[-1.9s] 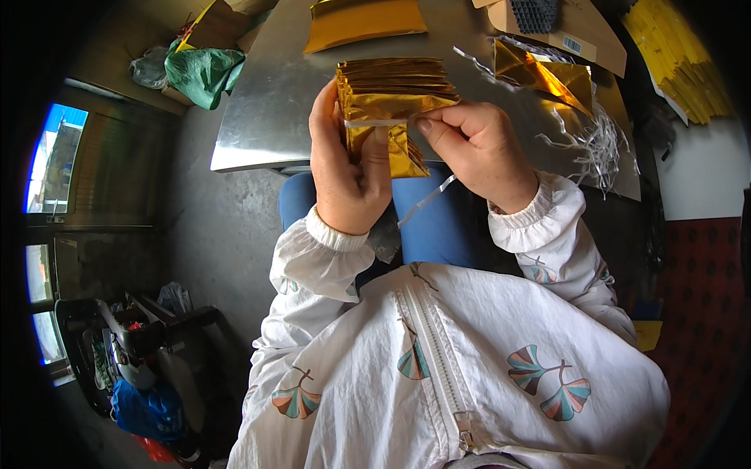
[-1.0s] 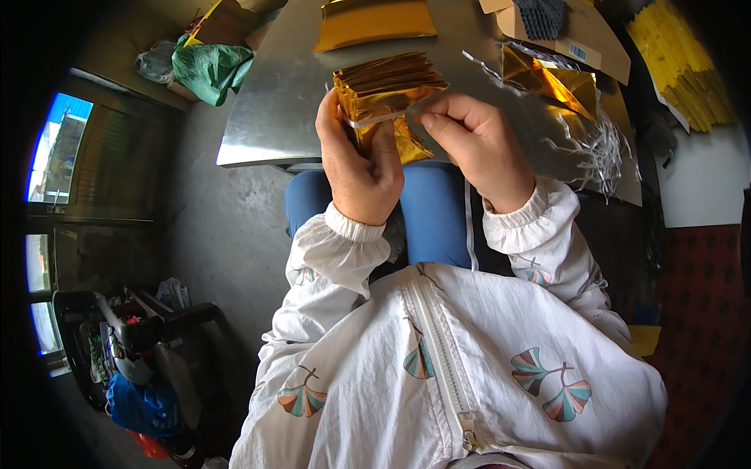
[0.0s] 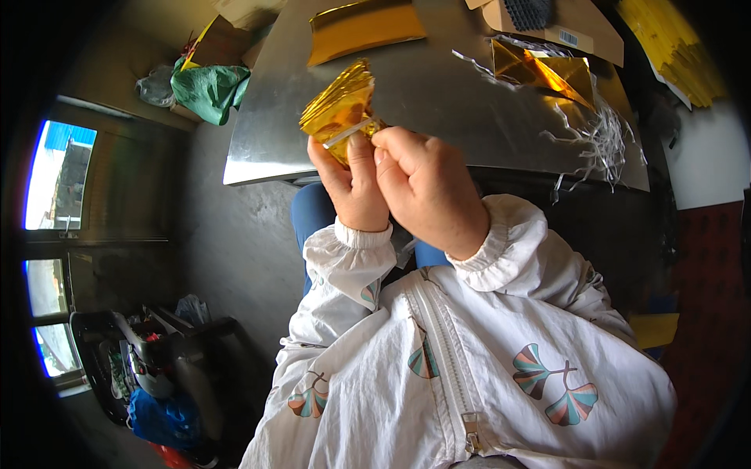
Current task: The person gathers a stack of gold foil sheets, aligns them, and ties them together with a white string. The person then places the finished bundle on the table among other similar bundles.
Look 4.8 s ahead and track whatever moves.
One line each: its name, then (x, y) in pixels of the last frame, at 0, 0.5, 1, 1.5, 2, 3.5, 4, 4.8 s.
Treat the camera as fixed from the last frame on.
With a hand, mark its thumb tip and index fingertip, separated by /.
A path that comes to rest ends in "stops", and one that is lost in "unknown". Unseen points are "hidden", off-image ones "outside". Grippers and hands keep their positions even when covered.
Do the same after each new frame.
stack of folded gold foil sheets: (345, 117) (353, 119) (356, 124) (356, 122) (365, 125) (368, 124) (362, 139) (359, 143)
white string: (366, 123) (363, 120) (362, 124) (368, 127) (373, 130) (384, 135) (411, 119) (419, 118)
left hand: (354, 135)/(328, 117) (339, 141)/(340, 122) (334, 145)/(351, 126) (364, 153)/(342, 122) (350, 137)/(360, 125) (360, 140)/(367, 123) (336, 148)/(373, 127) (333, 151)/(379, 118)
right hand: (381, 149)/(381, 144) (371, 201)/(361, 157) (375, 203)/(359, 165) (376, 209)/(367, 167) (389, 203)/(374, 173) (398, 194)/(401, 194) (503, 93)/(485, 91) (520, 95)/(499, 92)

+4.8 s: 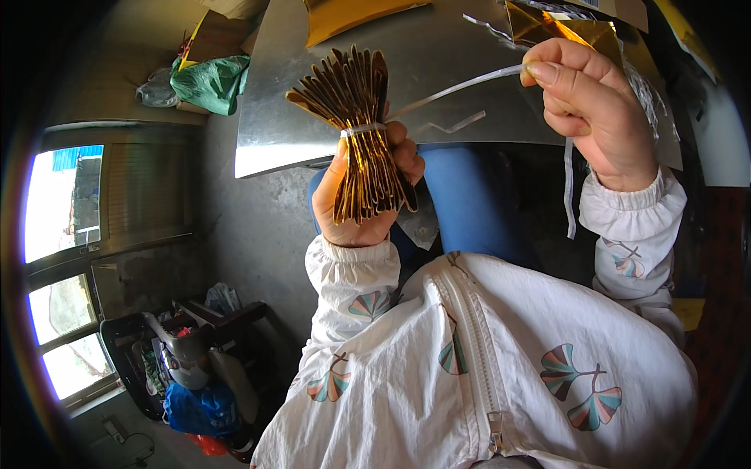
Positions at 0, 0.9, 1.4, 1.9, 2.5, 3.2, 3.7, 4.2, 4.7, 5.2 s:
stack of folded gold foil sheets: (363, 132) (373, 121) (371, 120) (374, 124) (388, 120) (394, 121) (363, 123) (366, 141) (388, 160) (401, 183)
white string: (429, 100) (374, 121) (369, 130) (376, 131) (393, 126) (399, 126) (367, 128) (373, 140) (393, 158) (402, 181)
left hand: (333, 146)/(384, 101) (354, 134)/(362, 110) (342, 144)/(358, 125) (357, 134)/(372, 122) (365, 134)/(377, 115) (376, 133)/(385, 114) (358, 138)/(364, 116) (353, 170)/(384, 108) (369, 191)/(404, 123) (377, 209)/(422, 144)
right hand: (549, 68)/(522, 64) (395, 114)/(392, 126) (372, 201)/(370, 191) (402, 205)/(389, 185) (414, 198)/(403, 181) (420, 200)/(408, 182) (419, 220)/(394, 192) (423, 157)/(418, 155) (424, 115)/(438, 132) (404, 92)/(433, 102)

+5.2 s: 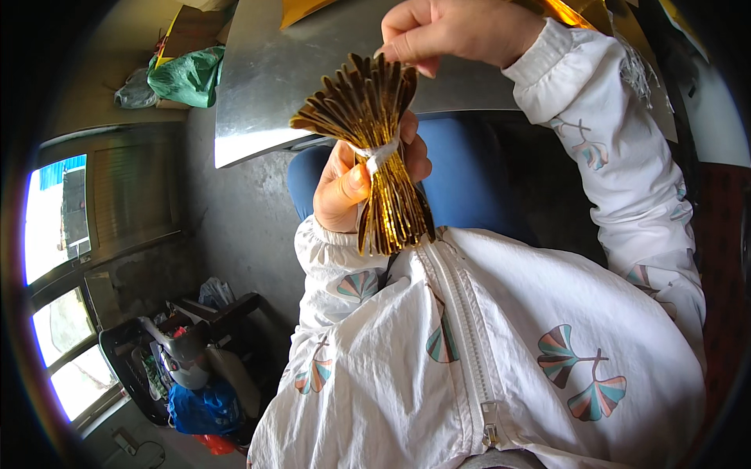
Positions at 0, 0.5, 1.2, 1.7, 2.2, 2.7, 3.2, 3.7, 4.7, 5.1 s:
stack of folded gold foil sheets: (378, 152) (354, 153) (441, 155) (427, 137) (414, 105) (416, 73) (416, 74) (416, 86) (411, 91) (405, 79)
white string: (381, 152) (364, 147) (429, 154) (426, 135) (407, 108) (398, 17) (393, 17) (392, 68) (431, 107) (423, 95)
left hand: (352, 182)/(400, 111) (326, 177)/(379, 94) (436, 179)/(418, 100) (443, 149)/(409, 90) (430, 121)/(388, 78) (432, 81)/(409, 65) (436, 88)/(405, 74) (423, 92)/(391, 80) (431, 135)/(428, 142) (429, 110)/(427, 112)
right hand: (378, 57)/(411, 67) (396, 57)/(425, 76) (421, 55)/(454, 55) (406, 65)/(434, 67) (420, 95)/(421, 66) (417, 75)/(414, 41) (418, 73)/(414, 43) (408, 81)/(405, 53) (412, 84)/(408, 52) (406, 81)/(402, 51)

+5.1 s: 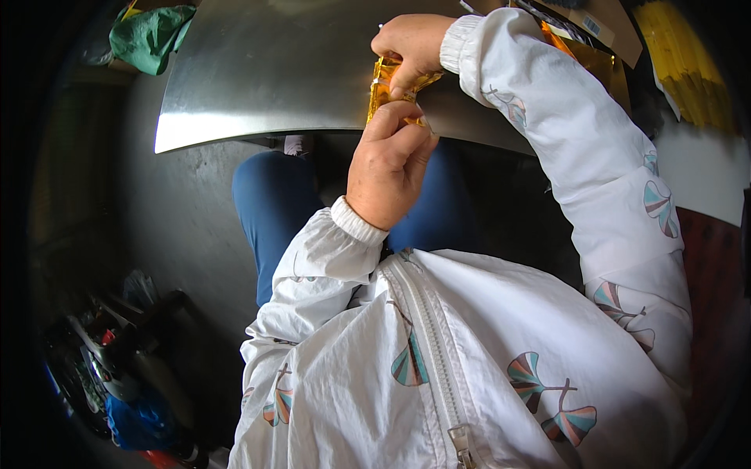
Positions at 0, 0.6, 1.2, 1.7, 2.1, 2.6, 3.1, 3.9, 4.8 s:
stack of folded gold foil sheets: (397, 89) (378, 108) (371, 110) (376, 110) (383, 109) (391, 119) (392, 112) (395, 112) (415, 109)
white string: (419, 114) (386, 99) (376, 123) (378, 124) (382, 130) (377, 134) (377, 113) (382, 113) (421, 106)
left hand: (431, 136)/(427, 136) (349, 74)/(366, 97) (360, 158)/(365, 165) (345, 150)/(359, 162) (330, 144)/(347, 170) (313, 131)/(332, 153) (297, 75)/(318, 95) (348, 56)/(340, 90) (360, 80)/(366, 100)
right hand: (398, 92)/(402, 58) (378, 99)/(375, 71) (368, 102)/(365, 72) (375, 103)/(375, 74) (381, 103)/(395, 67) (389, 109)/(409, 83) (385, 94)/(394, 92) (390, 93)/(396, 94) (410, 89)/(418, 89)

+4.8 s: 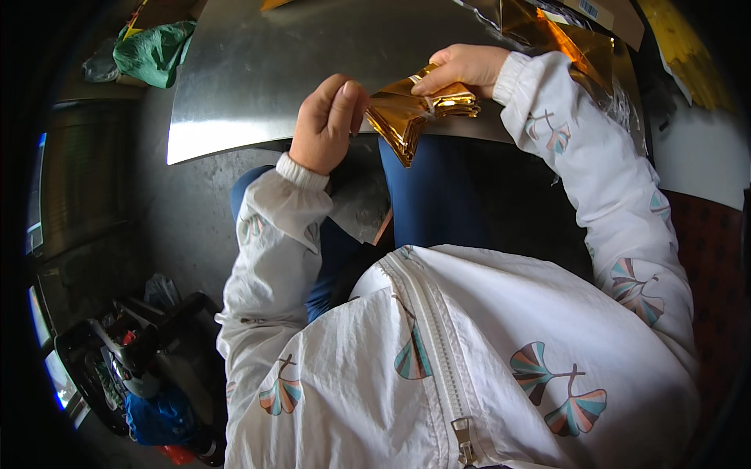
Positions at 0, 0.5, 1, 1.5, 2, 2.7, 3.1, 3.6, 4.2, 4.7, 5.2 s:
stack of folded gold foil sheets: (418, 108) (425, 106) (428, 92) (409, 112) (385, 114) (386, 123) (400, 123) (407, 149) (401, 120) (384, 106) (377, 105)
white string: (422, 106) (422, 115) (445, 81) (424, 110) (397, 113) (403, 115) (378, 142) (391, 162) (399, 121) (376, 105) (370, 106)
left hand: (357, 84)/(366, 103) (330, 92)/(353, 100) (327, 94)/(354, 94) (313, 90)/(333, 93) (280, 93)/(298, 95) (310, 98)/(326, 100) (285, 111)/(307, 122) (365, 101)/(369, 129) (392, 129)/(373, 103) (395, 119)/(358, 109) (390, 120)/(355, 116)
right hand: (411, 89)/(420, 87) (431, 89)/(449, 84) (440, 102)/(467, 81) (422, 134)/(453, 107) (391, 140)/(427, 114) (395, 126)/(416, 113) (412, 113)/(430, 108) (403, 140)/(427, 125) (382, 111)/(396, 96) (361, 99)/(371, 89) (357, 102)/(367, 92)

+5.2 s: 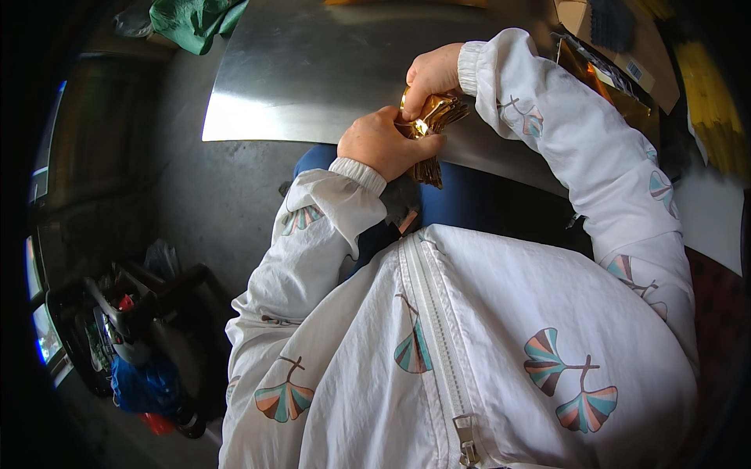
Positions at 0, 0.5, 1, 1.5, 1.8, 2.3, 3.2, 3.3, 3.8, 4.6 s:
stack of folded gold foil sheets: (427, 127) (430, 139) (428, 181) (412, 206) (410, 221) (416, 230) (427, 240) (429, 242) (434, 244) (448, 248)
white string: (420, 125) (423, 138) (418, 178) (407, 209) (429, 224) (423, 239) (424, 245) (424, 247) (426, 249) (440, 251)
left hand: (438, 144)/(402, 131) (444, 156)/(410, 137) (443, 195)/(413, 169) (425, 214)/(408, 196) (427, 227)/(423, 218) (430, 235)/(431, 231) (441, 252)/(441, 235) (443, 253)/(441, 238) (449, 258)/(449, 235) (464, 264)/(454, 234)
right hand: (411, 121)/(418, 110) (417, 131)/(423, 117) (411, 175)/(414, 164) (412, 151)/(433, 160) (477, 178)/(480, 196) (445, 213)/(450, 221) (441, 246)/(455, 252) (440, 245)/(453, 252) (459, 255)/(448, 237) (458, 271)/(457, 259)

